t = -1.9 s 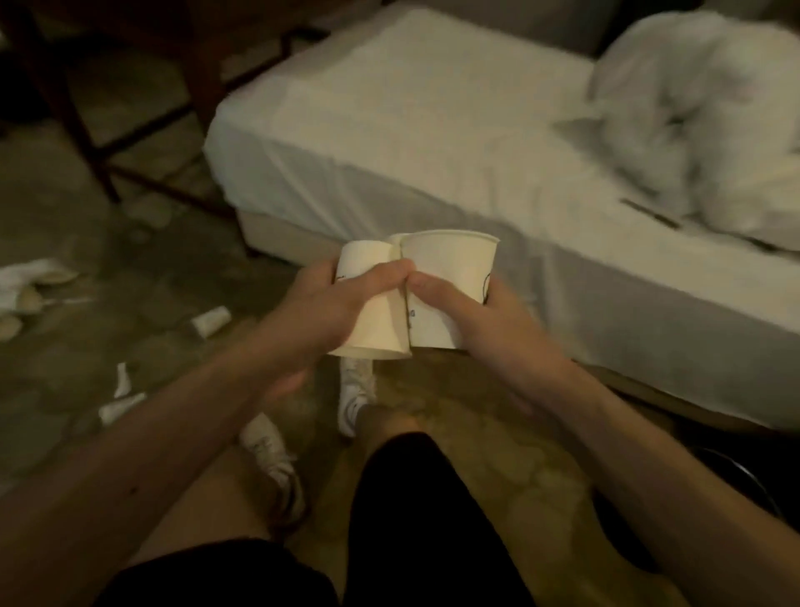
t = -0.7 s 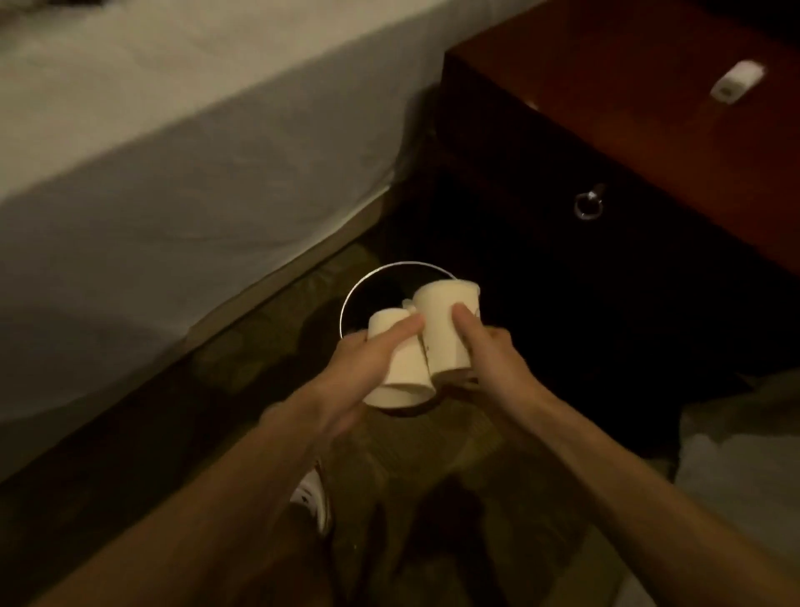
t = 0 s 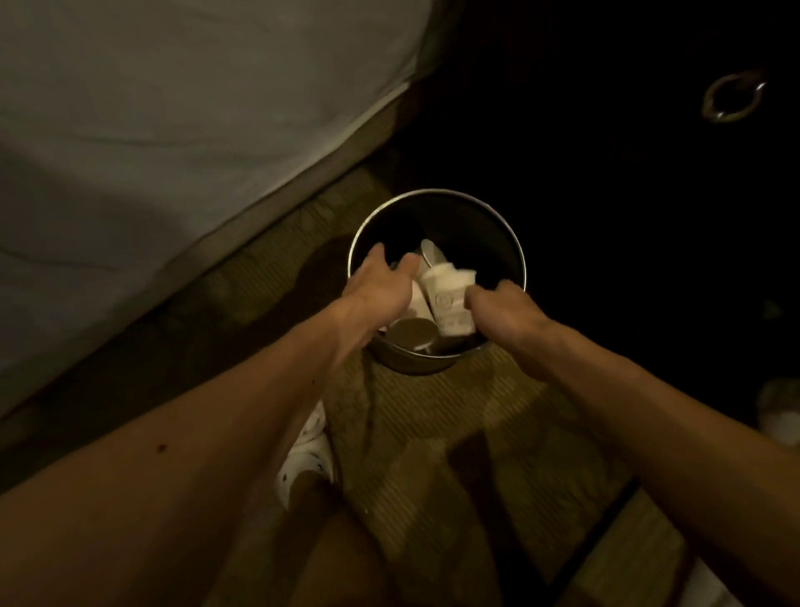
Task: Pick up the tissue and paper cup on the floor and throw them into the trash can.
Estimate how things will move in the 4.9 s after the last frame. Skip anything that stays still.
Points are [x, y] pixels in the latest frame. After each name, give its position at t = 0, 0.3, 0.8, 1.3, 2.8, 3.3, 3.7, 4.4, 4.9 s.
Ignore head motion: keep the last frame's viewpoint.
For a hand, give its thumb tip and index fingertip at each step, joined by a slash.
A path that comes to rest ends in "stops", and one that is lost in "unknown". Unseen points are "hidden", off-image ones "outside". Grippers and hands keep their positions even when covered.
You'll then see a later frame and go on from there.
plain white paper cup: [411, 320] [355, 379] hidden hidden hidden hidden hidden hidden hidden
white paper cup with small black print: [452, 302] [450, 359] hidden hidden hidden hidden hidden hidden hidden
left hand: [409, 247]/[380, 235] [265, 303]/[197, 380] unknown
right hand: [466, 286]/[484, 286] [354, 414]/[363, 443] unknown

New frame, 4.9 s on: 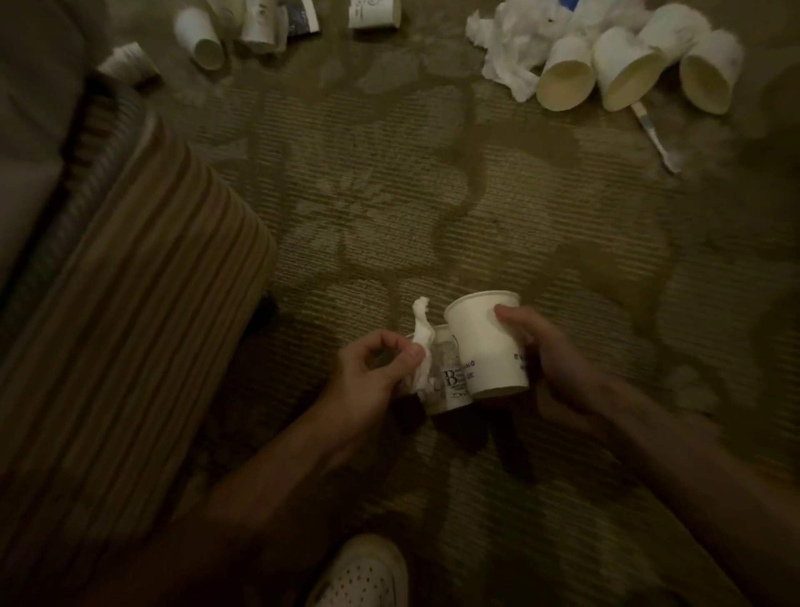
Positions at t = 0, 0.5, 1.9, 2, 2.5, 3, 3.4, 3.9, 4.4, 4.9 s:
white paper cup with smiley face: [488, 343] [618, 317] outside outside [762, 24] outside outside hidden hidden hidden
paper cup with doodle pattern: [445, 373] [523, 339] [725, 161] [721, 160] [679, 84] [603, 36] [616, 37] hidden hidden hidden
small twisted white tissue: [421, 344] [513, 328] hidden hidden hidden hidden hidden hidden hidden hidden
white toothbrush: [655, 138] [655, 138] [649, 166] [650, 159] [598, 66] [519, 57] [516, 66] outside hidden hidden
white paper cup with faint print: [566, 74] [566, 74] [566, 74] [566, 74] [566, 74] [554, 72] [559, 69] outside hidden hidden
left hand: [419, 349]/[420, 357] [511, 332]/[502, 332] [642, 142]/[657, 133] [644, 144]/[657, 132] [607, 59]/[577, 93] [568, 18]/[552, 54] [577, 37]/[549, 66] outside unknown
right hand: [495, 311]/[465, 322] [623, 277]/[544, 292] outside/[770, 119] outside/[768, 115] [785, 3]/[731, 20] outside outside unknown

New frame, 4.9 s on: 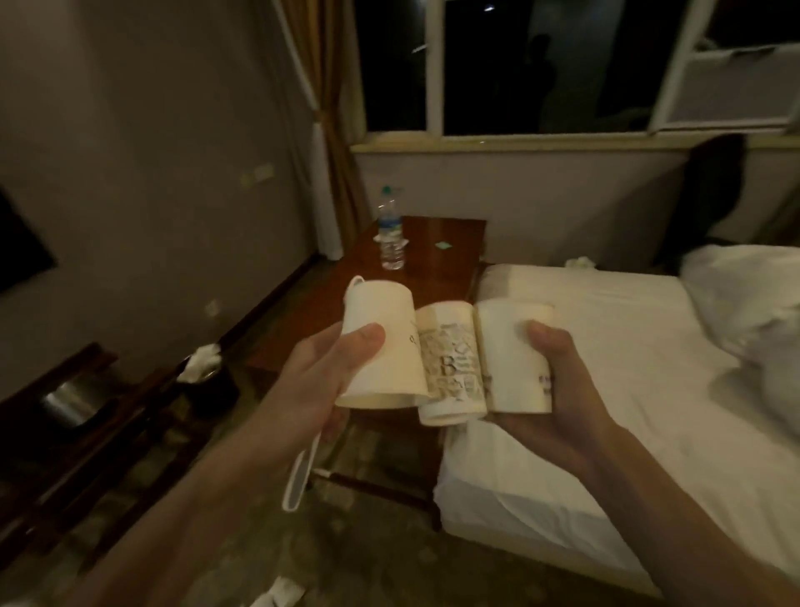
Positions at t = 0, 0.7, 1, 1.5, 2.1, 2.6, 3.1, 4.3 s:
white paper cup with smiley face: [515, 357] outside outside outside outside outside outside hidden
paper cup with doodle pattern: [449, 363] outside outside outside outside outside outside hidden
white toothbrush: [308, 457] outside outside outside outside outside hidden hidden
white paper cup with faint print: [381, 345] outside outside outside outside outside outside hidden
left hand: [391, 324]/[375, 327] outside outside outside outside outside outside outside
right hand: [520, 332]/[464, 313] outside outside unknown

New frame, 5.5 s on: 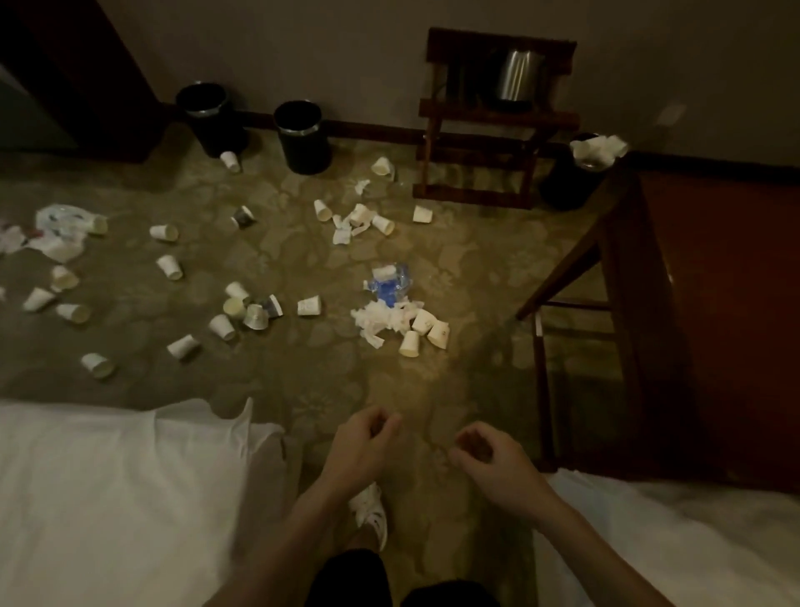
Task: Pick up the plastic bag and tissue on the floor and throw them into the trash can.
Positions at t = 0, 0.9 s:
left hand: [400, 412]/[400, 435] [384, 303]/[363, 307]
right hand: [448, 446]/[451, 445] [405, 315]/[410, 314]

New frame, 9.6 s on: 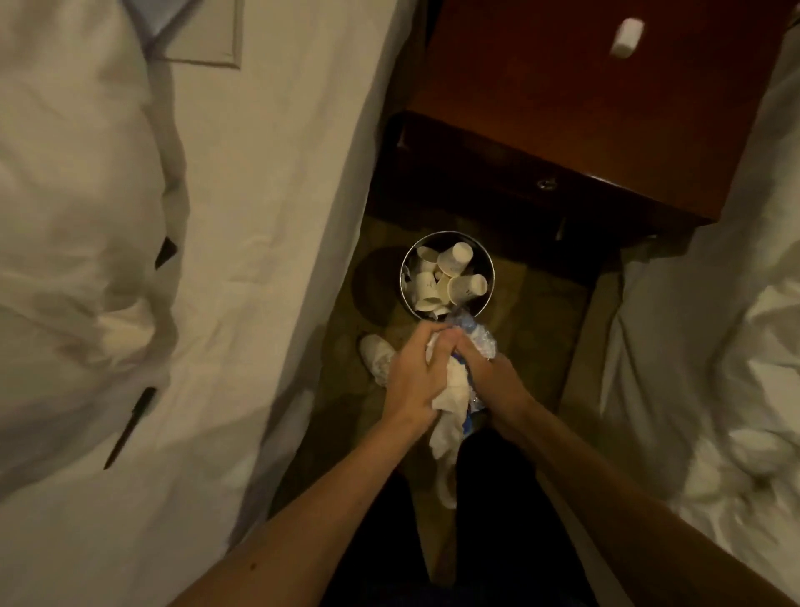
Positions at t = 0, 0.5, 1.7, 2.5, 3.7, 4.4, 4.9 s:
bunch of crumpled white tissues: [450, 400] [434, 313] [431, 267] hidden hidden hidden hidden
blue and clear plastic bag: [472, 354] [443, 288] [442, 277] hidden hidden hidden hidden
left hand: [450, 330]/[453, 333] [419, 268]/[419, 275] [422, 269]/[420, 264] outside outside outside outside

